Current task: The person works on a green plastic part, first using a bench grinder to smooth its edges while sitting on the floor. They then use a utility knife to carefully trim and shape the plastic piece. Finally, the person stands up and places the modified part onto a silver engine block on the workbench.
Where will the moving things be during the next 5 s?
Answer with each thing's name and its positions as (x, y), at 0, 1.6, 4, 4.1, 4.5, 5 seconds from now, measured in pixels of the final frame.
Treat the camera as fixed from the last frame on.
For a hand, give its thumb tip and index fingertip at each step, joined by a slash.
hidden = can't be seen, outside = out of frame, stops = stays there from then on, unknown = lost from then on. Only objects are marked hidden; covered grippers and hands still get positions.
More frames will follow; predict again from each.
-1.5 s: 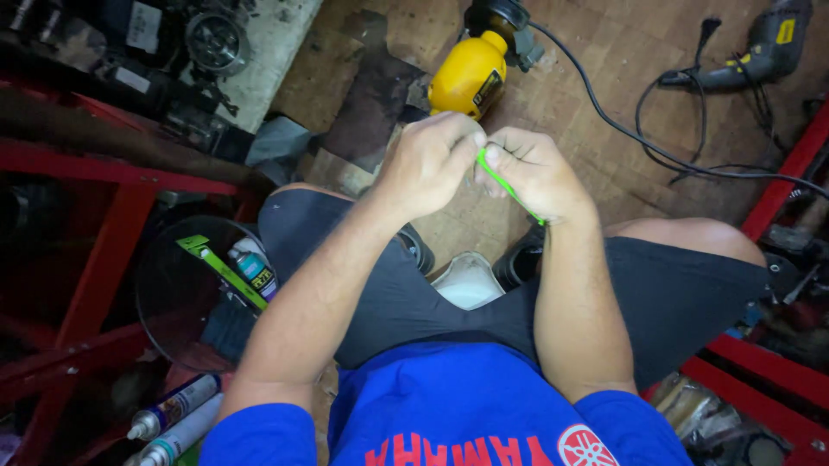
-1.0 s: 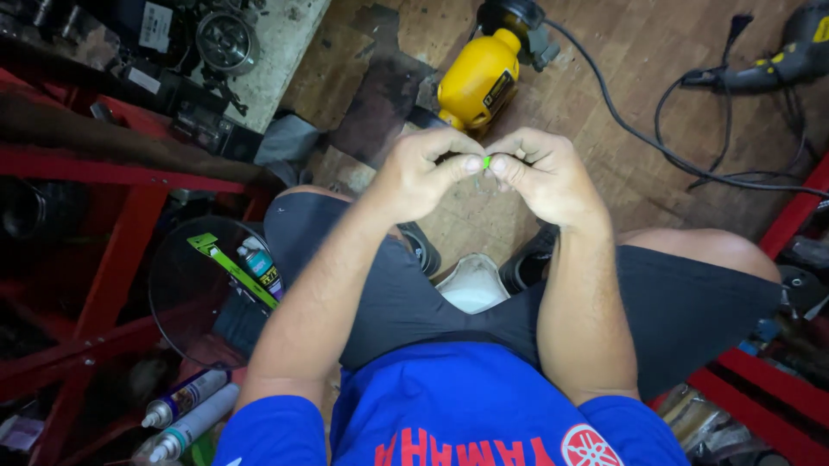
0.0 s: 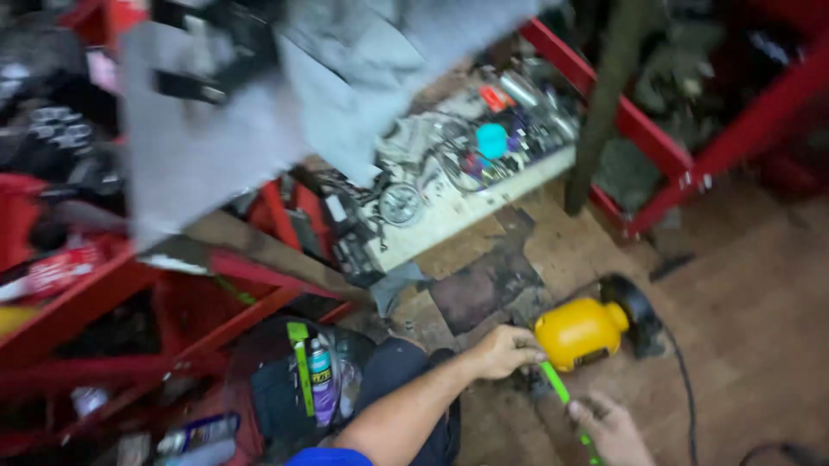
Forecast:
green plastic chain guide: (565, 399) hidden hidden hidden outside outside
left hand: (545, 356)/(543, 357) outside (298, 379)/(300, 390) (278, 325)/(282, 333) outside unknown

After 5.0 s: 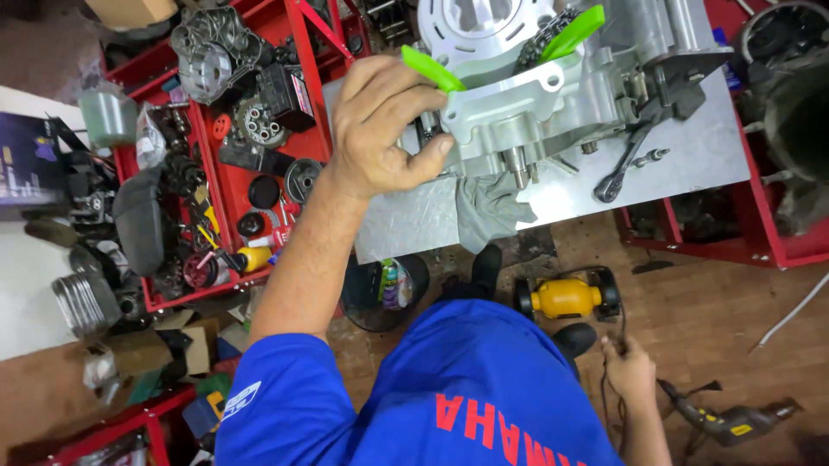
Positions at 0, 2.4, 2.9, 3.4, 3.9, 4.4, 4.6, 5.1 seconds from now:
green plastic chain guide: (434, 70) hidden hidden (415, 49) (415, 49) (434, 24) (422, 35) (412, 253)

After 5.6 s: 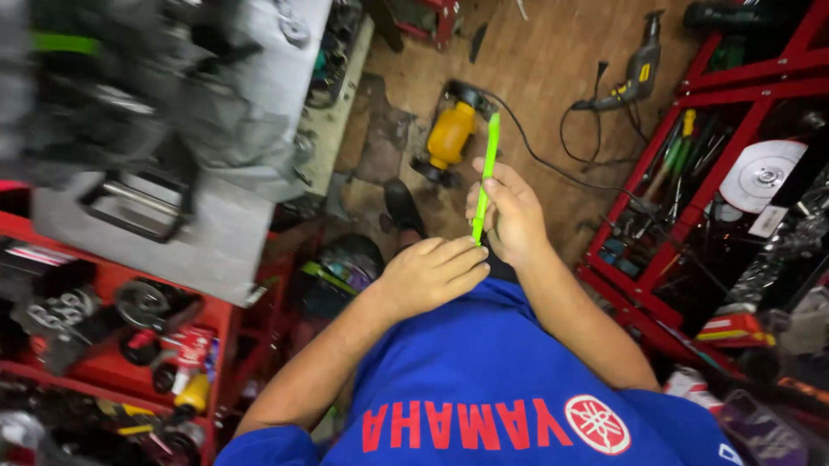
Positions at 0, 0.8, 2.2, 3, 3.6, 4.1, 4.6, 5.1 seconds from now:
green plastic chain guide: (486, 181) (479, 227) (478, 196) (446, 206) (437, 209) (437, 209) (439, 207) (443, 203)
left hand: (475, 271)/(486, 264) (460, 188)/(467, 191) (464, 198)/(464, 187) (442, 211)/(441, 204) (438, 207)/(438, 201) (441, 207)/(437, 199) stops
right hand: (486, 184)/(477, 164) (473, 202)/(468, 202) (461, 191)/(458, 185) (444, 194)/(448, 196) stops

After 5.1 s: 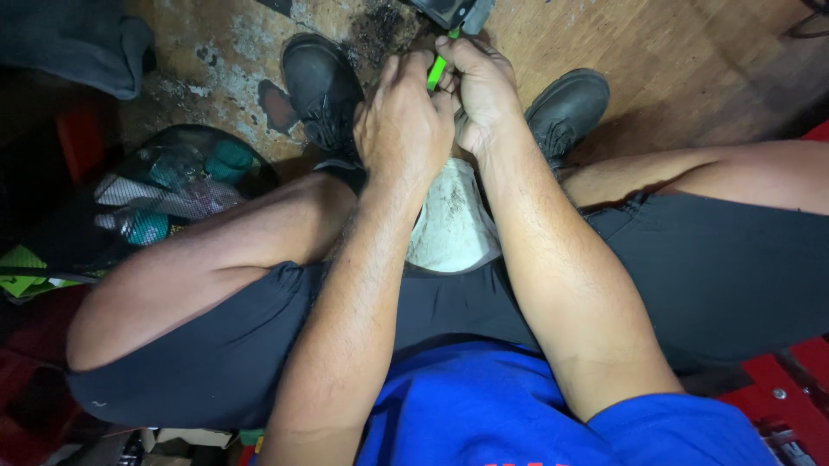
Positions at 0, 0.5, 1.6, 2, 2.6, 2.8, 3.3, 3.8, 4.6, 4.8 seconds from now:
green plastic chain guide: (431, 83) (437, 77) (445, 45) (443, 49) (443, 52) (438, 59) (593, 79) outside (726, 190) (704, 182)
left hand: (438, 94)/(431, 70) (440, 92)/(437, 70) (432, 102)/(427, 86) (431, 103)/(425, 89) (432, 105)/(424, 88) (432, 112)/(422, 88) (556, 105)/(552, 73) outside outside outside/(813, 107)
right hand: (438, 41)/(453, 42) (444, 37)/(457, 38) (433, 50)/(443, 42) (430, 53)/(443, 50) (429, 55)/(447, 59) (429, 61)/(445, 61) (548, 88)/(560, 85) outside unknown

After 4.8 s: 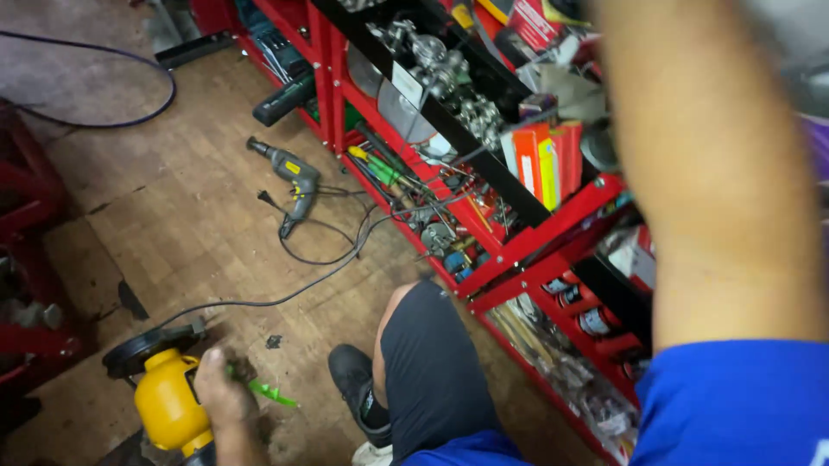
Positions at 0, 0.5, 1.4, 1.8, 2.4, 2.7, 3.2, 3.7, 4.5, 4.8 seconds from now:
green plastic chain guide: (259, 387) (266, 427) outside outside outside outside outside outside outside outside
yellow and grey utility knife: hidden hidden (197, 245) (192, 388) (216, 384) (231, 385) outside outside stops
left hand: (219, 353)/(234, 364) (218, 412)/(221, 395) outside/(175, 457) outside/(195, 460) outside/(197, 449) outside/(186, 461) outside outside stops
right hand: (368, 71)/(355, 73) (273, 110)/(258, 102) (209, 349)/(194, 358) (212, 391)/(203, 393) (247, 411)/(233, 397) (235, 432)/(224, 407) outside/(185, 462) outside stops

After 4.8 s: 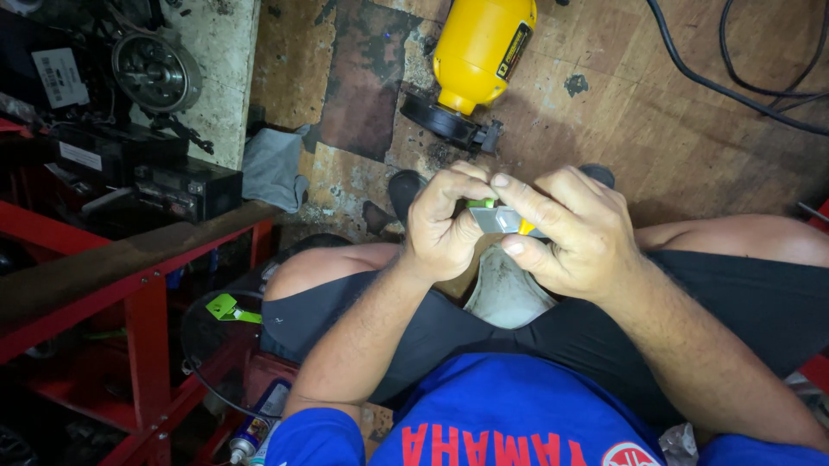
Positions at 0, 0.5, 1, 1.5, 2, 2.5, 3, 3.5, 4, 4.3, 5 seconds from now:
yellow and grey utility knife: (518, 223) (518, 223) (516, 227) (503, 230) (498, 223) (502, 226) stops
left hand: (483, 217)/(492, 194) (488, 218)/(493, 195) (481, 221)/(489, 196) (464, 246)/(479, 198) stops
right hand: (510, 241)/(498, 179) (508, 244)/(499, 180) (508, 250)/(497, 184) (490, 248)/(493, 186) (483, 243)/(491, 184) (486, 242)/(494, 184) (488, 246)/(495, 182) (485, 243)/(493, 183) (487, 248)/(496, 187) stops

